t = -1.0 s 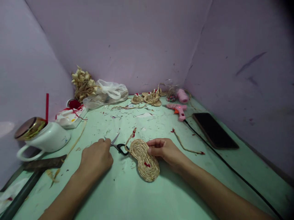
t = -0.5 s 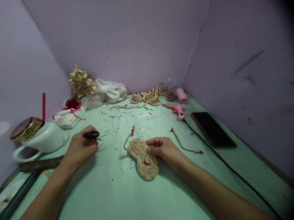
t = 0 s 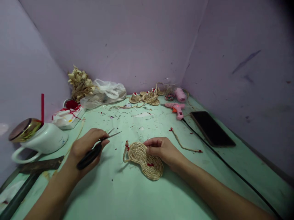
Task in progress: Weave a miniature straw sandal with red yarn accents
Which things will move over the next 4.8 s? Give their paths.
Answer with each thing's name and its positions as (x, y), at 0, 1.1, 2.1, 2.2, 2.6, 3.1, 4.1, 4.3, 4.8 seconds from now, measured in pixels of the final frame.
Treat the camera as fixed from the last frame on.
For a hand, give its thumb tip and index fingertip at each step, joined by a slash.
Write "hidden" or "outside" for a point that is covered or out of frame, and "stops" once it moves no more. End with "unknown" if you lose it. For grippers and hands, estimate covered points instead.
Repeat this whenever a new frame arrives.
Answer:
black-handled scissors: (96, 147) (124, 164) (132, 166) (132, 165) (137, 162) (135, 166) (133, 169) (138, 165) (135, 167)
miniature woven straw sandal: (145, 161) (146, 161) (144, 161) (144, 162) (146, 161) (147, 165) (147, 168) (147, 164) (150, 169)
left hand: (108, 144)/(111, 141) (124, 160)/(131, 152) (130, 167)/(133, 158) (131, 165)/(132, 159) (136, 161)/(135, 157) (133, 163)/(135, 156) (127, 168)/(132, 164) (131, 163)/(134, 163) (133, 164)/(134, 161)
right hand: (146, 152)/(142, 147) (143, 157)/(144, 151) (145, 157)/(142, 154) (144, 157)/(142, 156) (143, 157)/(143, 158) (144, 159)/(142, 157) (144, 161)/(143, 159) (143, 159)/(141, 160) (145, 162)/(144, 158)

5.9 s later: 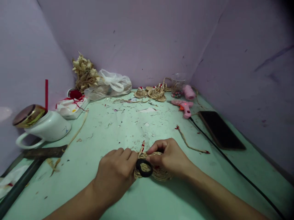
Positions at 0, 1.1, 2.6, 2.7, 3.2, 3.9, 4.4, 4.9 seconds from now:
black-handled scissors: (138, 162) (116, 143) (109, 140) stops
miniature woven straw sandal: (153, 167) (150, 154) (149, 161) (149, 162) (147, 162) (150, 166) (152, 174) (153, 179)
left hand: (130, 161)/(133, 163) (120, 136)/(124, 132) (144, 152)/(145, 150) (146, 153)/(148, 150) (145, 153)/(146, 151) (140, 156)/(142, 157) (144, 160)/(144, 160) (148, 161)/(149, 160)
right hand: (149, 160)/(148, 155) (149, 146)/(150, 144) (148, 156)/(149, 153) (148, 156)/(150, 154) (149, 155)/(150, 154) (147, 152)/(145, 152) (152, 161)/(146, 163) (155, 164)/(152, 164)

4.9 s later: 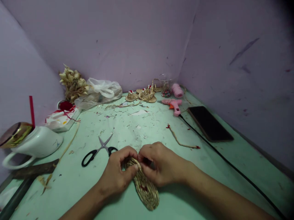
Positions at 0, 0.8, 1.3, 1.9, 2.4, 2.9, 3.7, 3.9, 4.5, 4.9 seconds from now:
miniature woven straw sandal: (143, 183) (142, 181) (145, 184) (144, 175) (138, 167) (135, 168) (139, 170) (138, 170) (138, 172) (138, 175)
left hand: (138, 165)/(139, 163) (136, 167)/(134, 162) (137, 173)/(133, 165) (138, 174)/(132, 169) (133, 167)/(131, 171) (133, 158)/(131, 157) (130, 165)/(133, 169) (130, 165)/(132, 172) (130, 161)/(134, 162) (129, 163)/(133, 167)
right hand: (145, 168)/(142, 168) (139, 164)/(136, 167) (147, 173)/(142, 172) (145, 161)/(143, 164) (145, 172)/(139, 170) (138, 159)/(136, 160) (137, 161)/(139, 162) (137, 162)/(138, 164) (136, 160)/(138, 160) (136, 163)/(135, 165)

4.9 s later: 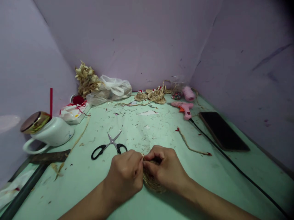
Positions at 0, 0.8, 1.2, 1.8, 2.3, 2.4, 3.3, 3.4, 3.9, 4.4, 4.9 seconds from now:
miniature woven straw sandal: (148, 174) (141, 179) (141, 183) (141, 180) (142, 181) (142, 182) (145, 185) (143, 188) (144, 185) (137, 196) (135, 185)
left hand: (140, 161)/(143, 166) (138, 150)/(136, 152) (141, 154)/(138, 156) (142, 153)/(139, 157) (139, 153)/(138, 157) (140, 154)/(139, 157) (140, 156)/(139, 163) (140, 158)/(138, 165) (141, 155)/(138, 163) (141, 164)/(138, 172) (137, 151)/(136, 155)
right hand: (146, 161)/(145, 163) (143, 157)/(139, 156) (145, 161)/(142, 165) (145, 161)/(145, 163) (145, 163)/(136, 165) (146, 164)/(137, 167) (148, 168)/(150, 167) (149, 172)/(149, 172) (149, 169)/(151, 172) (150, 176)/(149, 181) (146, 163)/(142, 163)

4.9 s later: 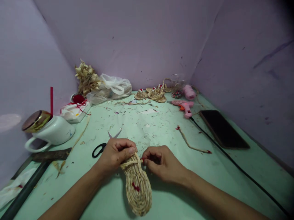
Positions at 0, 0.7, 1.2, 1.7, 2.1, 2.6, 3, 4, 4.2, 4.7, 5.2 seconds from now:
miniature woven straw sandal: (136, 182) (147, 159) (147, 157) (146, 153) (142, 150) (139, 155) (138, 152) (143, 156) (144, 163) stops
left hand: (137, 149)/(136, 153) (142, 152)/(140, 152) (139, 151)/(138, 160) (135, 145)/(135, 137) (139, 144)/(139, 140) (139, 146)/(140, 137) (138, 145)/(140, 134) (143, 149)/(147, 136) (146, 154)/(153, 140) (148, 157)/(150, 152) (148, 157)/(151, 145)
right hand: (147, 161)/(142, 161) (147, 151)/(148, 149) (147, 150)/(145, 141) (147, 144)/(149, 140) (149, 140)/(147, 139) (147, 144)/(147, 147) (147, 142)/(147, 145) (148, 149)/(151, 133) (147, 150)/(148, 142) (149, 149)/(150, 154) (152, 147)/(149, 149)

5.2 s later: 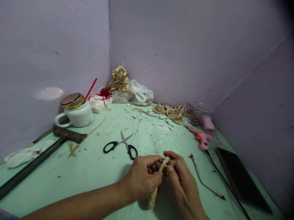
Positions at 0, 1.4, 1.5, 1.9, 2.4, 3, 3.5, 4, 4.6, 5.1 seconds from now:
miniature woven straw sandal: (158, 181) (155, 166) (155, 165) (163, 166) (159, 167) (161, 167) (161, 165) (162, 160) (155, 169) (155, 170)
left hand: (164, 175)/(168, 163) (155, 156)/(150, 148) (155, 156)/(149, 148) (149, 160)/(153, 145) (157, 167)/(154, 171) (160, 168)/(160, 177) (160, 168)/(160, 176) (147, 146)/(147, 141) (153, 155)/(152, 153) (154, 155)/(157, 154)
right hand: (170, 165)/(166, 167) (164, 160)/(162, 157) (163, 160)/(162, 160) (168, 165)/(166, 160) (163, 175)/(159, 170) (165, 176)/(160, 168) (166, 174)/(160, 165) (169, 155)/(164, 151) (164, 160)/(159, 166) (164, 163)/(162, 155)

